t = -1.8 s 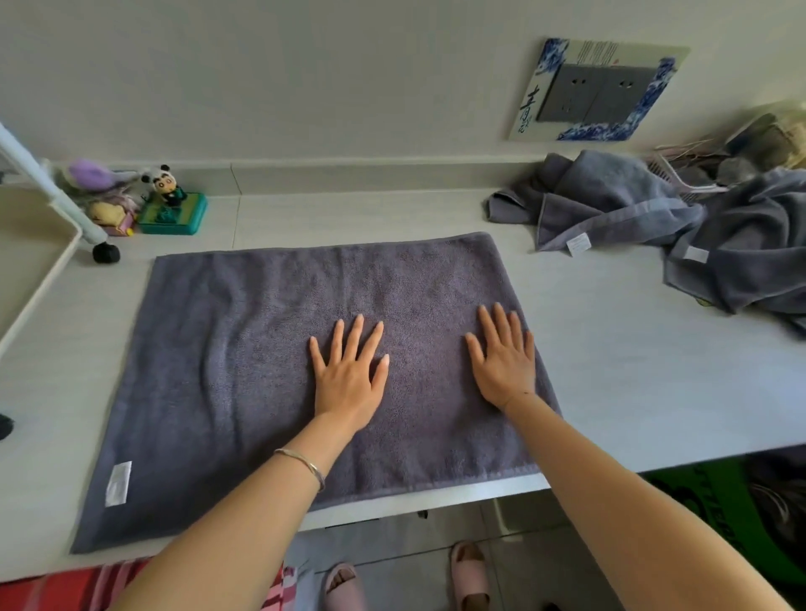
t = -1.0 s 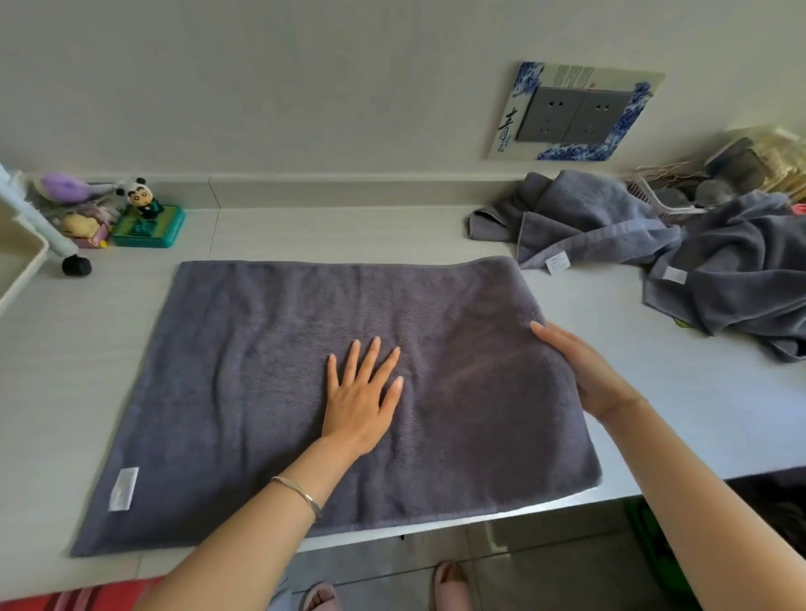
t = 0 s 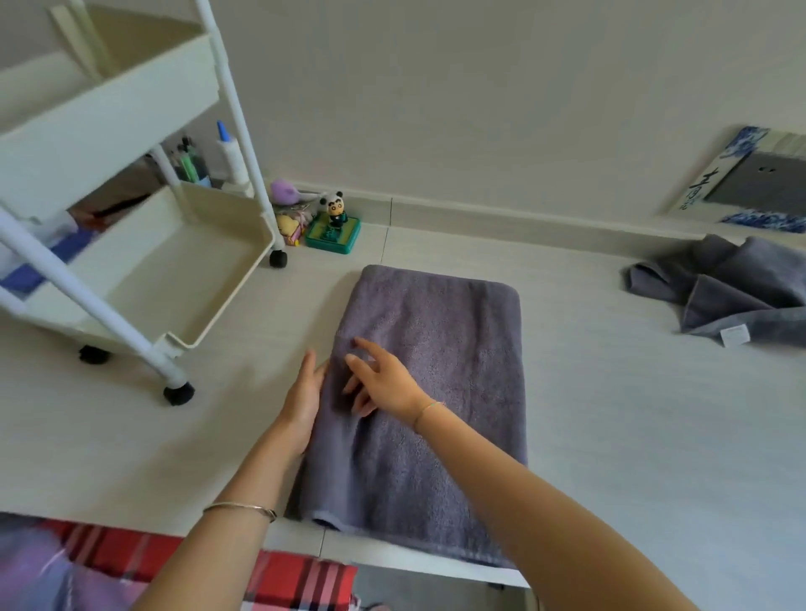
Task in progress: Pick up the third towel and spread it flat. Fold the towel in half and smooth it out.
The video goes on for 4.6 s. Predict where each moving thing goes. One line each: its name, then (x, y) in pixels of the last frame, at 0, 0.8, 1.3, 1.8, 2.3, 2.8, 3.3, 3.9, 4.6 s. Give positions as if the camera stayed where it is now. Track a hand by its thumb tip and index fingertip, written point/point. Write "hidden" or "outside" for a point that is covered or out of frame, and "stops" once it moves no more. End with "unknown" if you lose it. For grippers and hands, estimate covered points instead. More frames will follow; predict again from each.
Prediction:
gray-purple terry towel: (426, 397) (452, 416) (458, 418) (454, 405) (463, 379) (465, 381) (462, 379) (471, 382) (476, 432)
left hand: (320, 350)/(356, 355) (440, 331)/(439, 299) (435, 320)/(420, 289) (459, 402)/(450, 368) (468, 413)/(464, 383) (427, 447)/(408, 398) (405, 503)/(450, 462) (391, 457)/(423, 428) (402, 381)/(391, 392)
right hand: (349, 359)/(353, 344) (466, 324)/(466, 300) (509, 306)/(529, 288) (490, 379)/(499, 349) (502, 403)/(504, 370) (525, 470)/(529, 422) (492, 536)/(492, 465) (565, 478)/(549, 449) (563, 407)/(561, 431)

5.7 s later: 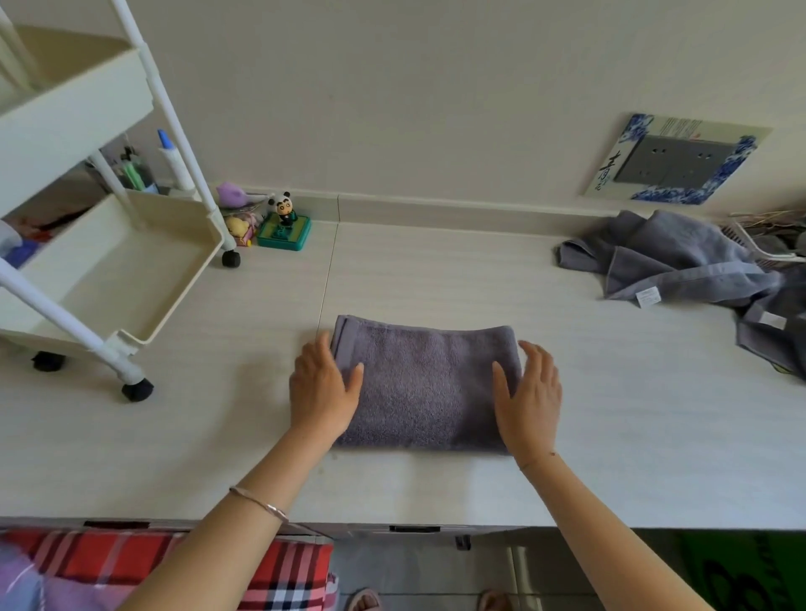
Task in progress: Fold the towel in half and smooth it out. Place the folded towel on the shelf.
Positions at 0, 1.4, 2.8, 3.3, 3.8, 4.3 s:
gray-purple terry towel: (426, 385) (426, 385) outside outside outside outside
left hand: (355, 358)/(328, 338) (359, 363)/(312, 360) outside outside outside outside
right hand: (497, 364)/(518, 347) (494, 376)/(518, 373) outside outside outside outside

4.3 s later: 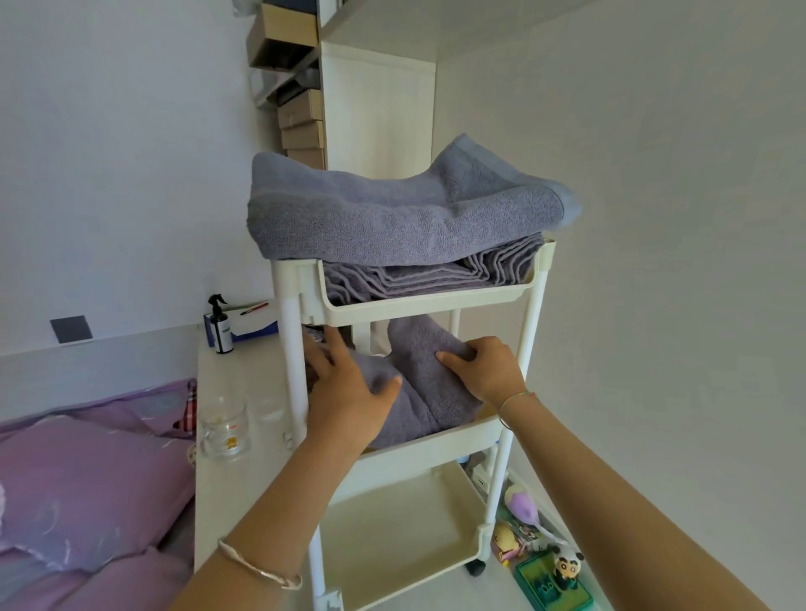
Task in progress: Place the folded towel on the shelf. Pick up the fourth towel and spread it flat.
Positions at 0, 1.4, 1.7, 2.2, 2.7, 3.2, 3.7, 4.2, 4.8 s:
gray-purple terry towel: (409, 384) (478, 383) stops
left hand: (400, 372)/(326, 321) (460, 433)/(450, 399) outside/(694, 535) unknown
right hand: (441, 351)/(466, 370) (600, 489)/(594, 451) outside unknown

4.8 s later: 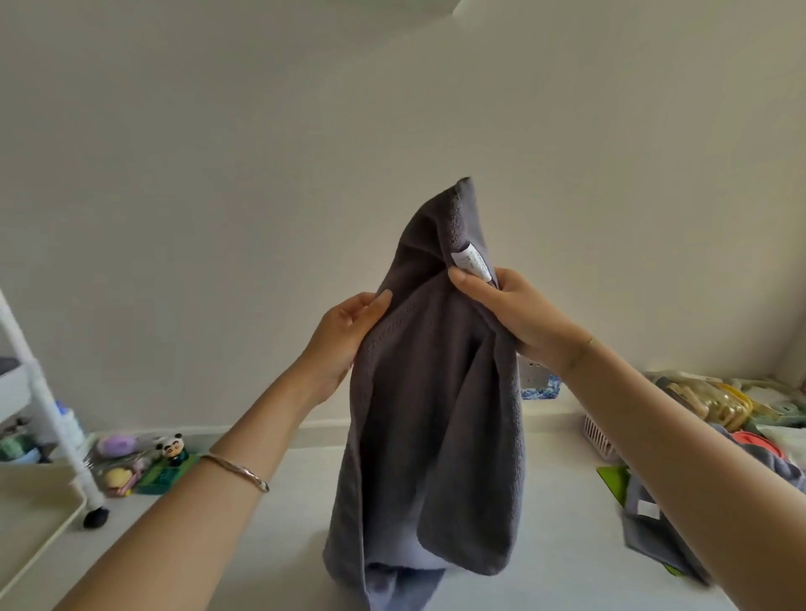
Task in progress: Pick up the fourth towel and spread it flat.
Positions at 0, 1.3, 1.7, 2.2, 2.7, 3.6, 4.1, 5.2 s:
gray-purple terry towel: (431, 403) (421, 582) (420, 587) (439, 567) (408, 521) outside outside (489, 518)
left hand: (392, 291)/(404, 307) (353, 573)/(337, 535) (315, 584)/(316, 566) (362, 502)/(365, 507) (376, 362)/(393, 383) (453, 496)/(441, 482) (463, 486)/(443, 515) (468, 402)/(486, 403)
right hand: (447, 277)/(444, 291) (404, 520)/(408, 483) (355, 607)/(367, 569) (397, 484)/(398, 484) (518, 379)/(471, 371) (501, 489)/(503, 516) (488, 505)/(457, 546) (582, 471)/(553, 477)

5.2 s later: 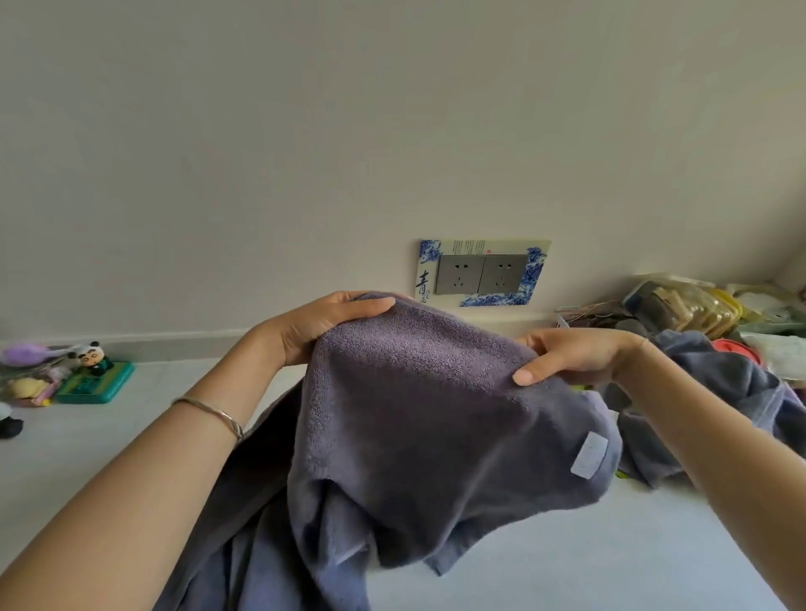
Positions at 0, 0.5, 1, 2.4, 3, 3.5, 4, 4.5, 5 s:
gray-purple terry towel: (403, 441) (443, 490) (425, 525) (477, 520) (453, 505) (449, 488) (449, 492) (416, 510) (395, 522)
left hand: (392, 305)/(418, 306) (404, 353)/(394, 340) (466, 436)/(451, 404) (248, 494)/(235, 452) (133, 567)/(112, 572) (51, 450)/(53, 443) (68, 544)/(97, 530) outside/(2, 534) outside
right hand: (521, 389)/(492, 393) (554, 352)/(563, 348) (562, 434)/(583, 444) (322, 463)/(331, 456) (214, 497)/(237, 460) (160, 521)/(181, 466) (182, 511)/(200, 505) (17, 526)/(40, 542) (192, 446)/(196, 455)

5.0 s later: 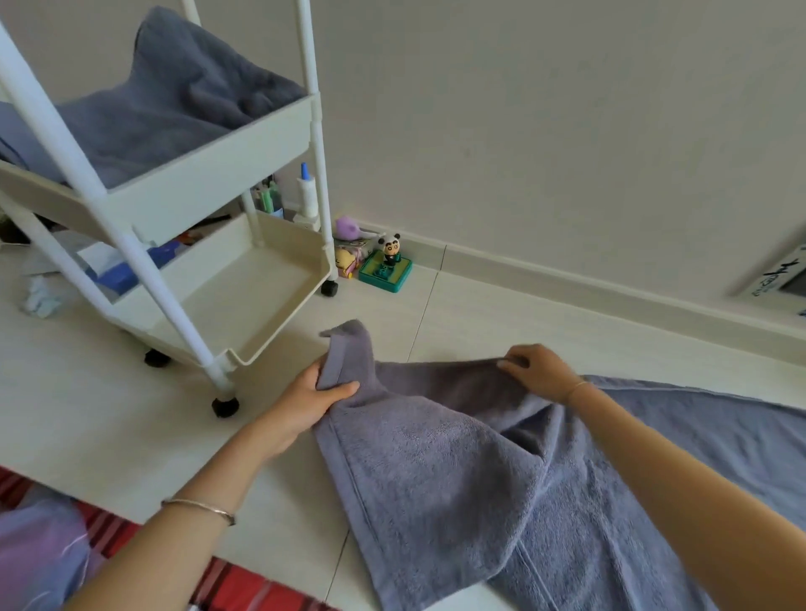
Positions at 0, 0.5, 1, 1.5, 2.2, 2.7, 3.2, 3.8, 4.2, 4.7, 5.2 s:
gray-purple terry towel: (554, 491) (533, 468) (523, 468) (533, 472) (505, 459) (505, 459) (652, 509) (691, 540) (732, 559) (767, 573) outside
left hand: (361, 380)/(357, 354) (388, 364)/(374, 330) (368, 408)/(357, 385) (421, 422)/(414, 399) (658, 460)/(634, 415) (797, 529)/(759, 479) outside/(769, 491) outside outside outside outside
right hand: (497, 363)/(507, 374) (488, 347)/(493, 332) (488, 391)/(488, 366) (443, 410)/(444, 378) (749, 508)/(778, 475) outside outside outside outside outside outside

